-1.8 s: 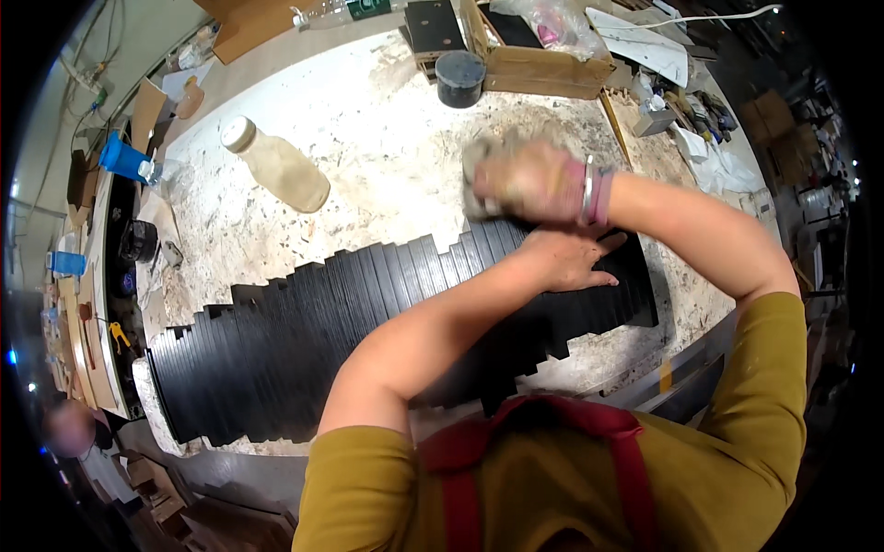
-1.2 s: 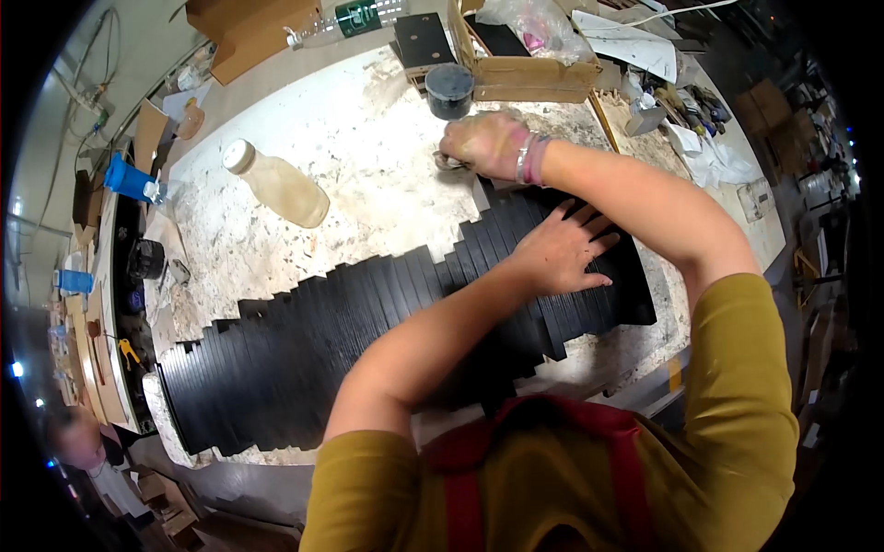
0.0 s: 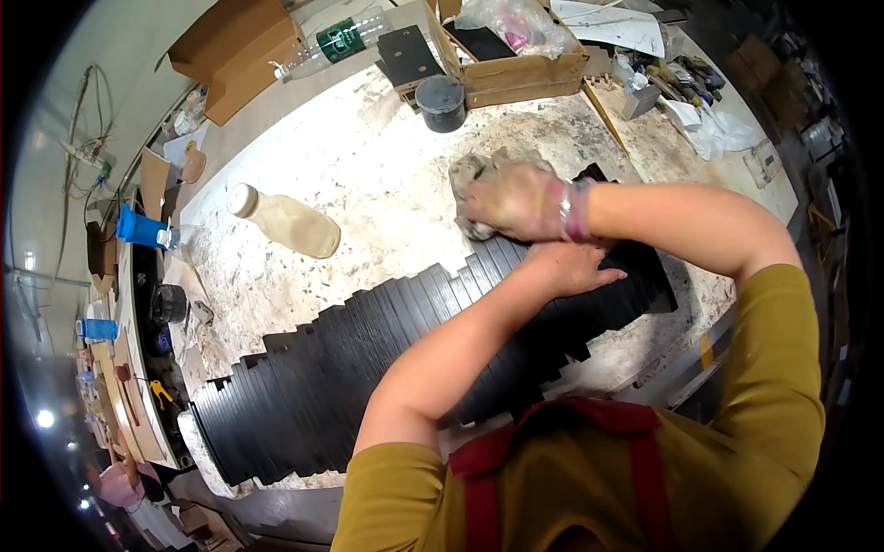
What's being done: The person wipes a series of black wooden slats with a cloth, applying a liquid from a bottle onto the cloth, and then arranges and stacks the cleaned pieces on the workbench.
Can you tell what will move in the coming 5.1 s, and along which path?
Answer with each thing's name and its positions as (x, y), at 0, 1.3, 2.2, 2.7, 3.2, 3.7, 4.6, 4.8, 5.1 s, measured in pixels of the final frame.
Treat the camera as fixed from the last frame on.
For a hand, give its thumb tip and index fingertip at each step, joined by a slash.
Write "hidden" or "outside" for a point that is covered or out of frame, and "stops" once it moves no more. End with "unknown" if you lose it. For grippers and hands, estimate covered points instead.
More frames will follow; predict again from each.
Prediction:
dirty gray cloth: (477, 186) (614, 114) (522, 146) (479, 181) (461, 143) (672, 227) hidden hidden hidden
long row of black wooden slats: (421, 331) (421, 331) (421, 331) (421, 331) (421, 331) (421, 331) (392, 348) stops
left hand: (621, 278)/(620, 229) (611, 258)/(620, 216) (600, 255)/(599, 208) (608, 268)/(611, 214) (604, 264)/(609, 214) (518, 170)/(504, 141) (610, 196)/(588, 170) (620, 219)/(607, 173) (536, 404)/(524, 356)
right hand: (494, 214)/(480, 211) (619, 130)/(615, 98) (557, 177)/(540, 156) (491, 200)/(477, 199) (474, 145)/(458, 141) (674, 214)/(679, 191) (633, 232)/(632, 213) (627, 221)/(622, 203) (629, 206)/(617, 193)

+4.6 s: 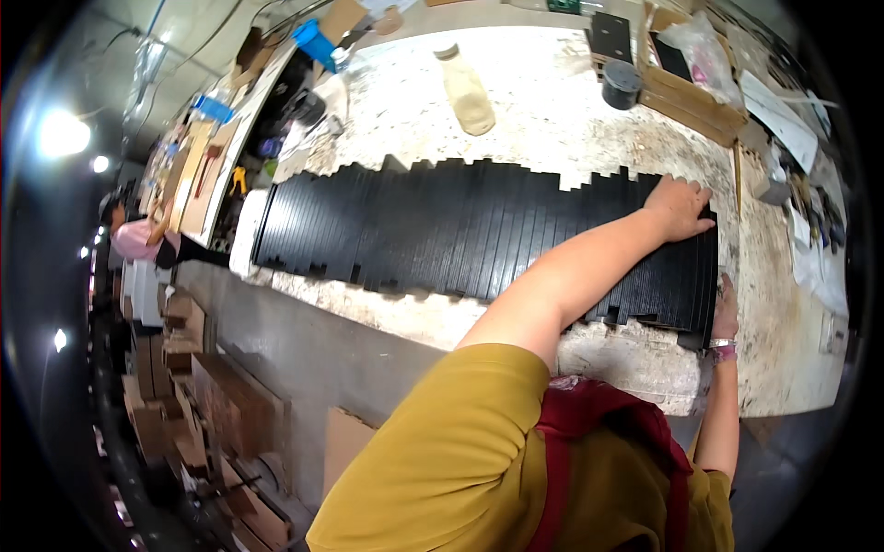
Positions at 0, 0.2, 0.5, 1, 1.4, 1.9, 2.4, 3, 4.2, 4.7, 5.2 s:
dirty gray cloth: hidden hidden hidden (746, 353) (716, 368) (706, 379) (723, 388) hidden (753, 324) (768, 327) (768, 327)
long row of black wooden slats: (477, 230) (479, 226) (471, 229) (443, 214) (433, 219) (443, 224) (468, 227) (507, 246) (543, 232) (508, 239) (493, 238)
left hand: (709, 228)/(704, 199) (707, 247)/(716, 205) (559, 342)/(580, 287) (526, 335)/(542, 286) (397, 288)/(401, 243) (370, 167)/(364, 143) (409, 158)/(412, 150) (269, 215)/(268, 204) (529, 324)/(560, 290) (419, 276)/(386, 246) (468, 307)/(435, 282)
right hand: (710, 288)/(718, 275) (710, 277)/(715, 261) (718, 270)/(716, 255) (759, 320)/(769, 306) (725, 348)/(730, 339) (721, 348)/(735, 346) (750, 354)/(760, 343) (720, 269)/(718, 256) (769, 315)/(762, 303) (742, 290)/(757, 255) (689, 274)/(704, 245)

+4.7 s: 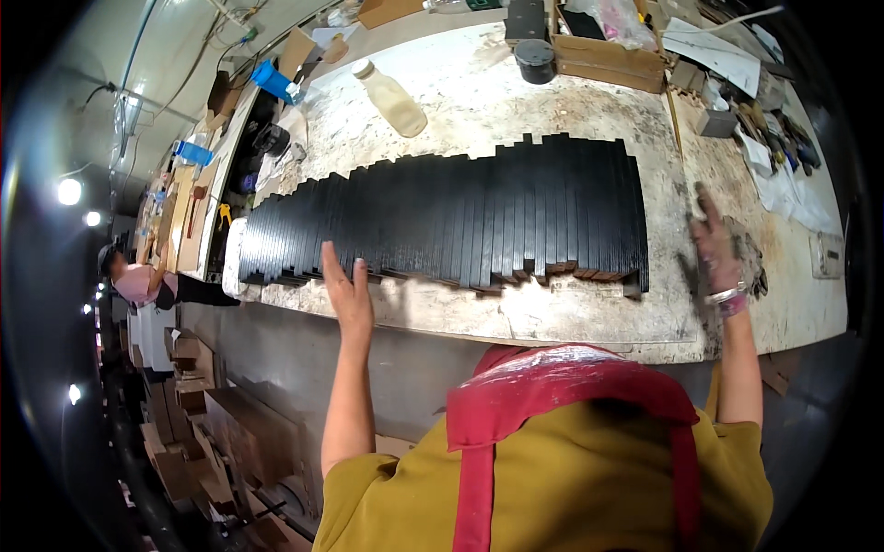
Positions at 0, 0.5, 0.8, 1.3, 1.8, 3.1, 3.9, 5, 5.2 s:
long row of black wooden slats: (442, 218) (428, 220) (427, 221) (473, 217) (436, 215) (459, 225) (503, 222) (650, 206) (637, 209)
left hand: (368, 262)/(337, 241) (414, 283)/(384, 266) (381, 270)/(365, 264) (651, 310)/(659, 275) (591, 258)/(596, 214) (358, 305)/(352, 295) (359, 234)/(339, 226) (630, 89)/(622, 65) (621, 88)/(626, 70)
right hand: (692, 221)/(703, 184) (631, 218)/(646, 189) (638, 220)/(644, 191) (629, 139)/(608, 127) (627, 132)/(616, 129) (352, 200)/(363, 188) (652, 225)/(645, 225) (610, 389)/(617, 377) (615, 372)/(621, 363)

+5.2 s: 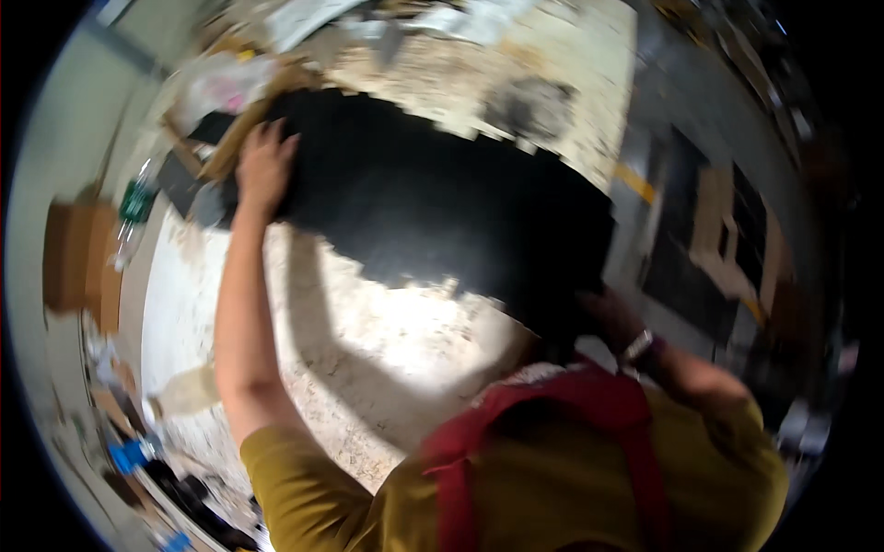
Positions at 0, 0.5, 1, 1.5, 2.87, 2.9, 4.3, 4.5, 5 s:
long row of black wooden slats: (428, 200) (449, 218) (427, 203) (373, 173) stops
small stack of black wooden slats: hidden hidden (558, 251) (575, 255) (573, 270) (571, 268) (384, 394) (346, 386) (268, 327)
left hand: (297, 135)/(282, 115) (507, 346)/(505, 299) (516, 336)/(499, 281) (508, 304)/(485, 267) (538, 288)/(495, 258) (539, 290)/(495, 259) (373, 417)/(358, 393) (326, 390)/(314, 361) (242, 315)/(226, 291)
right hand: (579, 304)/(568, 288) (559, 316)/(543, 282) (596, 266)/(564, 261) (600, 267)/(567, 263) (613, 277)/(578, 258) (610, 273)/(574, 256) (429, 382)/(423, 336) (398, 387)/(418, 376) (297, 309)/(316, 322)

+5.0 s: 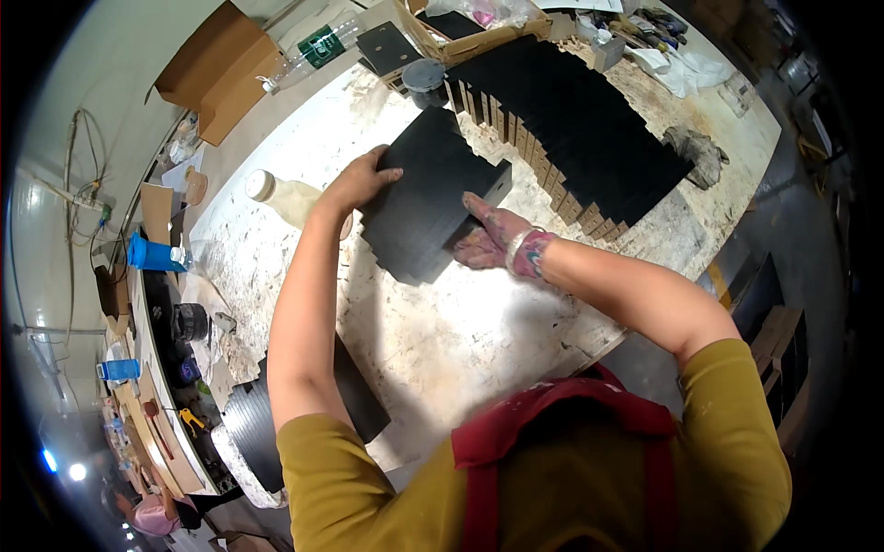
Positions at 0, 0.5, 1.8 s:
small stack of black wooden slats: (428, 193) (405, 152) (399, 155)
left hand: (406, 171)/(392, 149) (323, 136)/(296, 99) (209, 411)/(196, 410)
right hand: (467, 192)/(460, 221) (451, 162)/(448, 190) (488, 282)/(468, 260)

